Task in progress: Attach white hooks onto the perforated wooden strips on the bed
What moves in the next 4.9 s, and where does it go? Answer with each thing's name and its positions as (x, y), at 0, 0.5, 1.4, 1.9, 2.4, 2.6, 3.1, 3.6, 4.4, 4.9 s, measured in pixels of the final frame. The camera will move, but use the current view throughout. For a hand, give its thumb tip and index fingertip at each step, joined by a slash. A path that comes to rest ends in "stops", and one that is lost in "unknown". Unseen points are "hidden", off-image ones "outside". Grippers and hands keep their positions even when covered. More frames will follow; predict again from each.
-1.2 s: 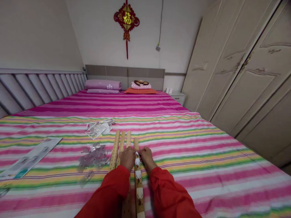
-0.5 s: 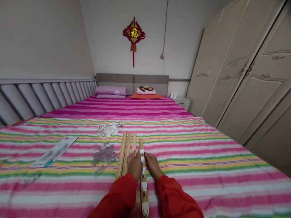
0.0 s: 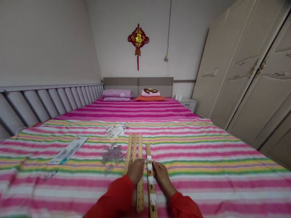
white hook: hidden hidden hidden (151, 165) (152, 161) (153, 156) (150, 147) (149, 149) (149, 151) (149, 153)
left hand: (141, 163)/(146, 159) (113, 147)/(118, 145) unknown
right hand: (153, 160)/(153, 169) (154, 159)/(154, 169) (155, 159)/(154, 165) (154, 163)/(152, 165) (154, 162)/(153, 158) (154, 155)/(155, 155) (151, 147)/(152, 149) (150, 148)/(153, 151) (149, 149)/(153, 151) (150, 151)/(153, 153)

